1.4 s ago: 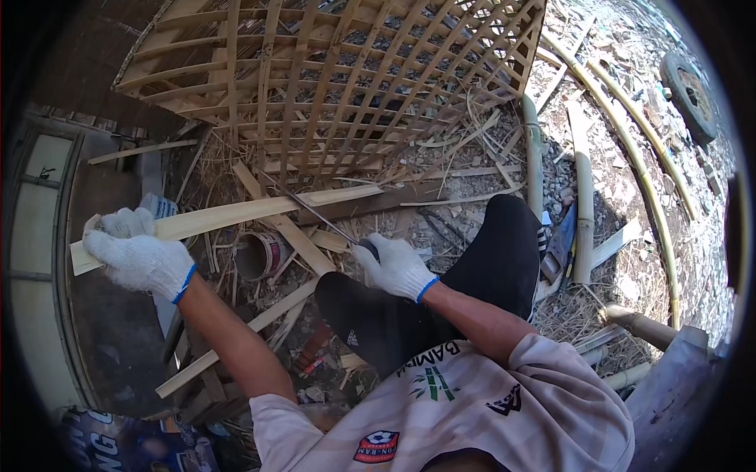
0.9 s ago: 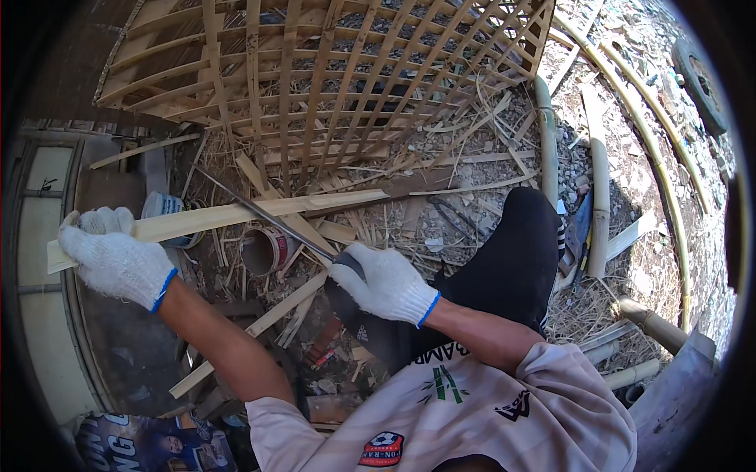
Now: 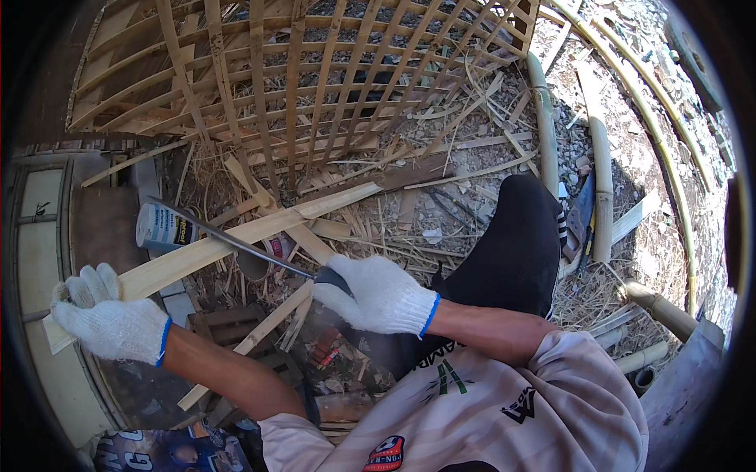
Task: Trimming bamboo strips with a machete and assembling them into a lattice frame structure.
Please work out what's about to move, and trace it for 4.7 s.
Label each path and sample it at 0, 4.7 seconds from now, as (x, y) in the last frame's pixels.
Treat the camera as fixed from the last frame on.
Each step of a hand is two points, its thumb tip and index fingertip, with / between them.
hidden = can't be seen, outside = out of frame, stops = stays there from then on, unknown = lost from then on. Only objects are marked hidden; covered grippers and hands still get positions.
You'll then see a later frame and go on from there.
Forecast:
machete with dark handle: (250, 250) (406, 193)
right hand: (321, 292)/(337, 276) (429, 216)/(437, 214)

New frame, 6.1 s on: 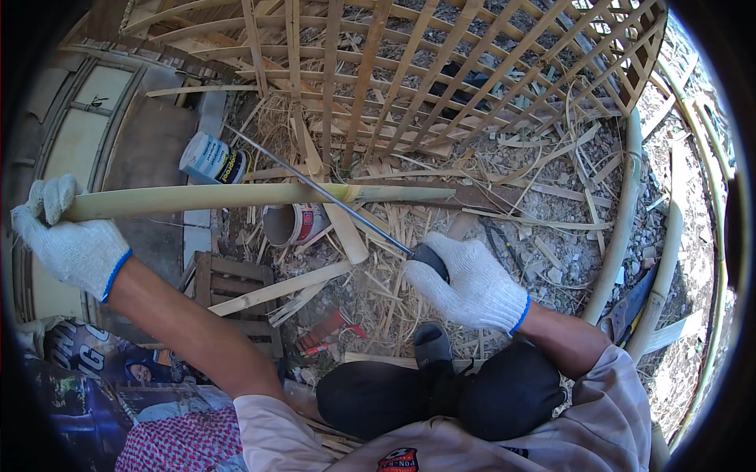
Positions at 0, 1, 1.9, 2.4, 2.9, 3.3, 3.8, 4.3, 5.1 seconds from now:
wide split bamboo strip: (254, 195) (271, 201) (256, 211) (257, 207) (271, 206) (272, 204) (253, 194) (291, 222) (336, 155)
machete with dark handle: (343, 205) (457, 225) (284, 238) (352, 218) (417, 225) (485, 234) (507, 245) (514, 258) (514, 258)
left hand: (32, 204)/(42, 217) (51, 203)/(53, 221) (24, 245)/(33, 223) (24, 217)/(31, 229) (33, 206)/(39, 228) (33, 213)/(44, 227) (67, 210)/(82, 187) (128, 228)/(141, 216) (208, 178)/(176, 167)
right hand: (398, 281)/(420, 267) (470, 249)/(480, 251) (386, 305)/(406, 287) (424, 276)/(441, 267) (459, 270)/(471, 271) (504, 265)/(513, 270) (527, 290)/(544, 280) (523, 232)/(528, 202) (535, 277)/(542, 275)

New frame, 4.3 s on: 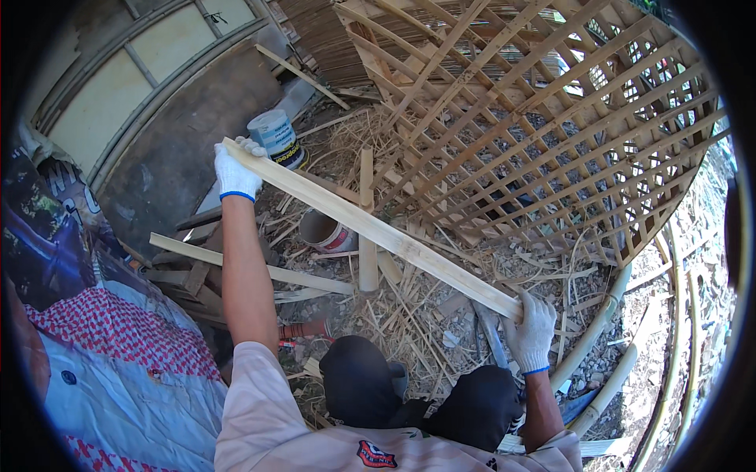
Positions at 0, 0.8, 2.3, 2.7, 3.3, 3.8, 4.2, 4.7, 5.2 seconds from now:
wide split bamboo strip: (372, 228) (409, 202) (463, 231) (527, 170) (543, 24) outside outside outside outside
left hand: (215, 142)/(237, 142) (329, 160)/(307, 133) (276, 156)/(267, 155) (398, 130)/(389, 82) (459, 24)/outside (459, 1)/outside outside outside outside
right hand: (511, 315)/(523, 295) (506, 350)/(510, 353) (579, 349)/(589, 343) (644, 288)/(653, 289) unknown

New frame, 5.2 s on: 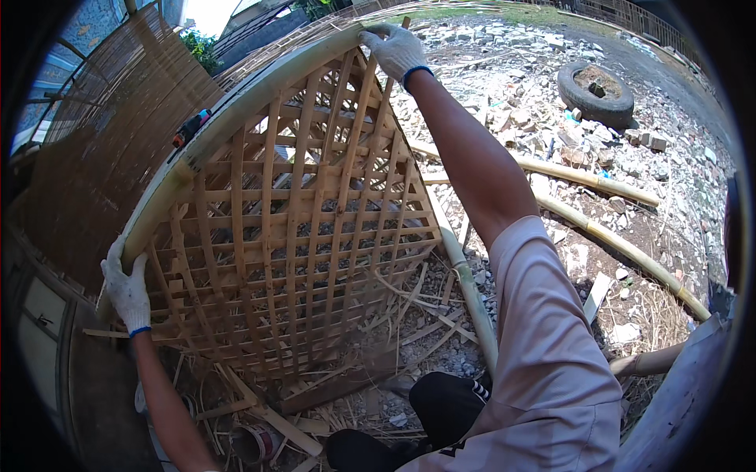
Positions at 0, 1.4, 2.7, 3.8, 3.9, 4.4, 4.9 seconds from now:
wide split bamboo strip: (201, 147) (208, 161) (189, 182) (193, 180) (188, 186) (197, 177) (203, 171)
left hand: (135, 258)/(119, 237) (142, 258)/(121, 244) (145, 256)/(121, 244) (150, 250)/(126, 238) (149, 255)/(125, 244) (159, 247)/(132, 237) (162, 244)/(134, 231)
right hand: (361, 36)/(367, 33) (366, 43)/(373, 44) (374, 37)/(377, 39) (378, 33)/(382, 38) (369, 34)/(378, 39) (383, 33)/(389, 35) (389, 31)/(395, 32)

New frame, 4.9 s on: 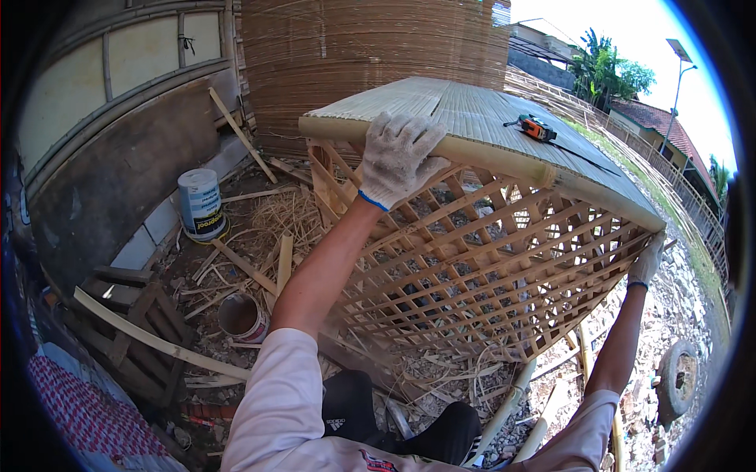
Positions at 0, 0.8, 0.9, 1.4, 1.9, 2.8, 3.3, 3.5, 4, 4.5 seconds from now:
left hand: (442, 166)/(442, 131) (435, 159)/(433, 127) (427, 155)/(425, 123) (426, 154)/(425, 124) (426, 156)/(426, 126) (425, 154)/(423, 124) (423, 152)/(425, 123) (424, 152)/(426, 124) (426, 153)/(427, 123) (421, 151)/(418, 121)
right hand: (663, 233)/(659, 230) (666, 231)/(658, 228) (662, 229)/(653, 228) (663, 227)/(653, 229) (571, 176)/(585, 157) (566, 173)/(576, 168) stops

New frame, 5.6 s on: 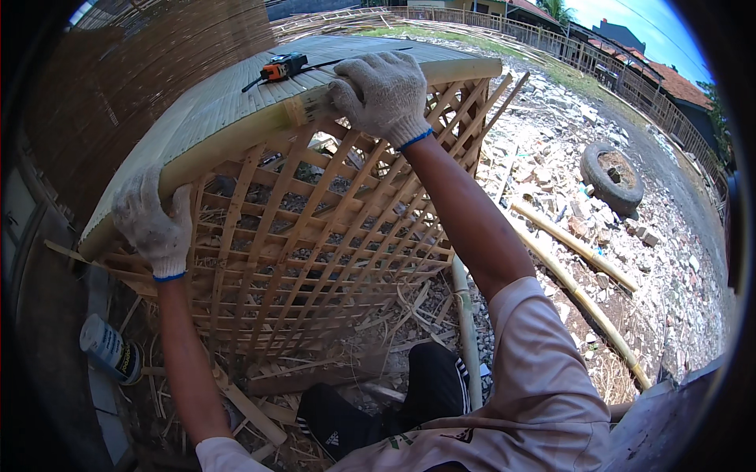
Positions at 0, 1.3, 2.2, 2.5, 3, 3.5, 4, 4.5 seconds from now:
wide split bamboo strip: (274, 118) (265, 125) (261, 125) (249, 127) (253, 127) (256, 115) (261, 120) (271, 127)
left hand: (175, 185)/(151, 162) (175, 189)/(150, 168) (203, 178)/(174, 155) (206, 178)/(175, 158) (200, 177)/(172, 155) (184, 172)/(162, 153) (187, 177)/(159, 157) (194, 184)/(165, 164)
right hand: (331, 87)/(344, 72) (327, 85)/(336, 71) (354, 73)/(355, 61) (358, 72)/(357, 61) (349, 73)/(352, 65) (344, 70)/(351, 63) (338, 99)/(348, 63) (346, 119)/(347, 72)

